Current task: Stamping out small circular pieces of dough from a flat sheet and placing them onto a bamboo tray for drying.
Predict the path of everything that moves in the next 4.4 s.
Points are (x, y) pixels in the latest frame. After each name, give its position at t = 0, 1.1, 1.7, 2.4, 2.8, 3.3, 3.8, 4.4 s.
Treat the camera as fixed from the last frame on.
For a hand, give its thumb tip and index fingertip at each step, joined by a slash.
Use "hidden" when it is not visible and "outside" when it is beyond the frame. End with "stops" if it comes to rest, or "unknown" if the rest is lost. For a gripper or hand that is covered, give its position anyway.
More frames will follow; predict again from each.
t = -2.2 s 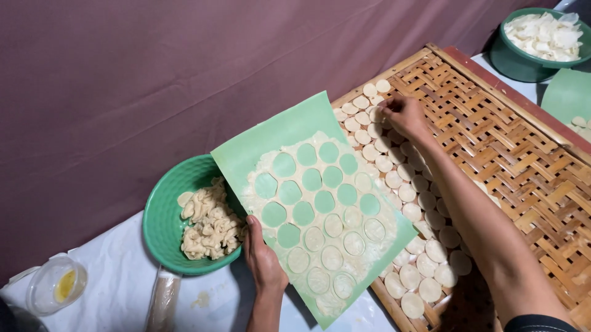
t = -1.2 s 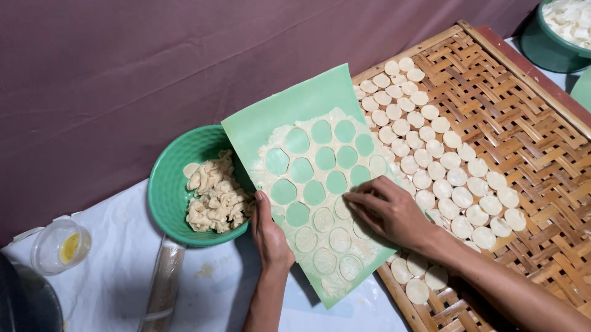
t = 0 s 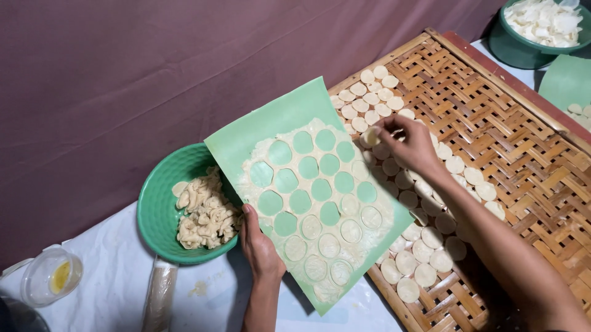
green plastic sheet with cut dough: (309, 196) (298, 186) (304, 189) stops
small round dough piece: (371, 137) (402, 87) stops
small round dough piece: (349, 205) (349, 205) (349, 205) (349, 205) (348, 202) (383, 146) (409, 99) (412, 97)
left hand: (244, 209)/(260, 196) (241, 198)/(254, 190) (247, 197)/(260, 191) (249, 197)/(262, 191) (249, 196)/(262, 191) (242, 205)/(258, 191) stops
right hand: (378, 133)/(376, 129) (365, 202)/(361, 194) (355, 201)/(354, 194) (351, 200)/(350, 195) (352, 201)/(355, 192) (387, 139)/(386, 137) (414, 97)/(416, 93) (365, 171)/(360, 161)

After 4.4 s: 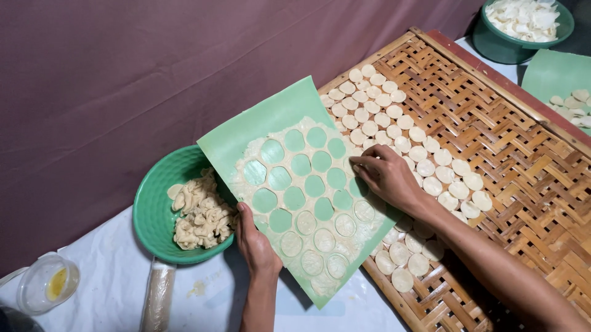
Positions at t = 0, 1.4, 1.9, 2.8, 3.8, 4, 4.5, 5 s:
small round dough piece: (353, 165) (353, 165) (356, 169) (412, 104) (408, 100) stops
small round dough piece: (364, 210) (364, 210) (364, 210) (364, 210) (364, 210) (364, 210) (368, 214) (409, 129)
left hand: (238, 207)/(253, 193) (239, 208)/(253, 194) (239, 207)/(253, 194) (237, 206)/(252, 190) (242, 201)/(249, 187) (240, 201)/(247, 187) (246, 201)/(252, 188) (249, 200)/(252, 189)
right hand: (358, 169)/(352, 160) (355, 166)/(357, 158) (362, 166)/(362, 162) (418, 105)/(428, 94) (374, 214)/(374, 207) (376, 215)/(374, 205) (373, 215)/(371, 211) (416, 127)/(418, 126)

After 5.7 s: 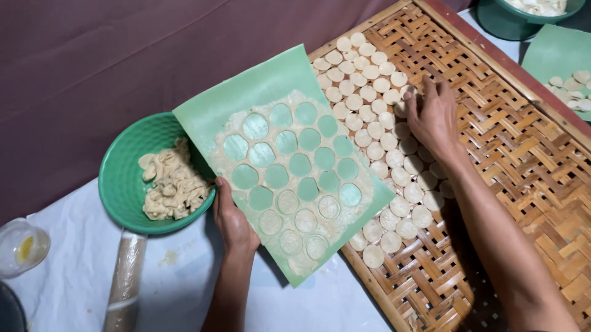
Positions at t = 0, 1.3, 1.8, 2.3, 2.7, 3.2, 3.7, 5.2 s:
small round dough piece: (329, 207) (329, 207) (329, 207) (325, 209) (400, 117) (422, 103) stops
small round dough piece: (306, 220) (306, 220) (306, 220) (306, 220) (306, 220) (306, 220) (306, 220) (388, 147)
right hand: (409, 93)/(422, 80) (331, 207)/(327, 198) (327, 207)/(328, 202) (324, 211)/(325, 205) (404, 114)/(406, 111) (424, 101)/(428, 96) (312, 221)/(305, 212) (395, 143)/(396, 139)

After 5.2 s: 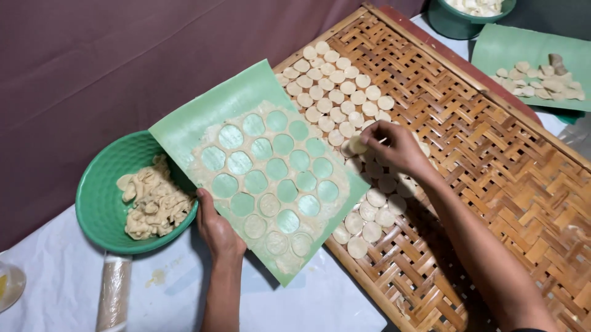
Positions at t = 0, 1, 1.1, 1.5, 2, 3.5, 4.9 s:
small round dough piece: (358, 145) (394, 111) stops
small round dough piece: (276, 243) (276, 243) (276, 243) (276, 243) (275, 241) (408, 121) (410, 120)
right hand: (364, 140)/(365, 136) (311, 222)/(300, 212) (294, 240)/(282, 229) (283, 240)/(277, 234) (289, 247)/(278, 237) (410, 120)/(414, 116) (322, 229)/(314, 219)

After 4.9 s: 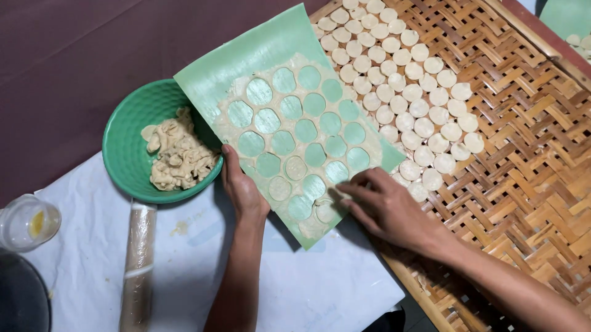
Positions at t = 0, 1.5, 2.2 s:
small round dough piece: (326, 211) (370, 176) (474, 107)
right hand: (348, 202)/(340, 190) (375, 173)/(370, 162) (477, 111)/(482, 100)

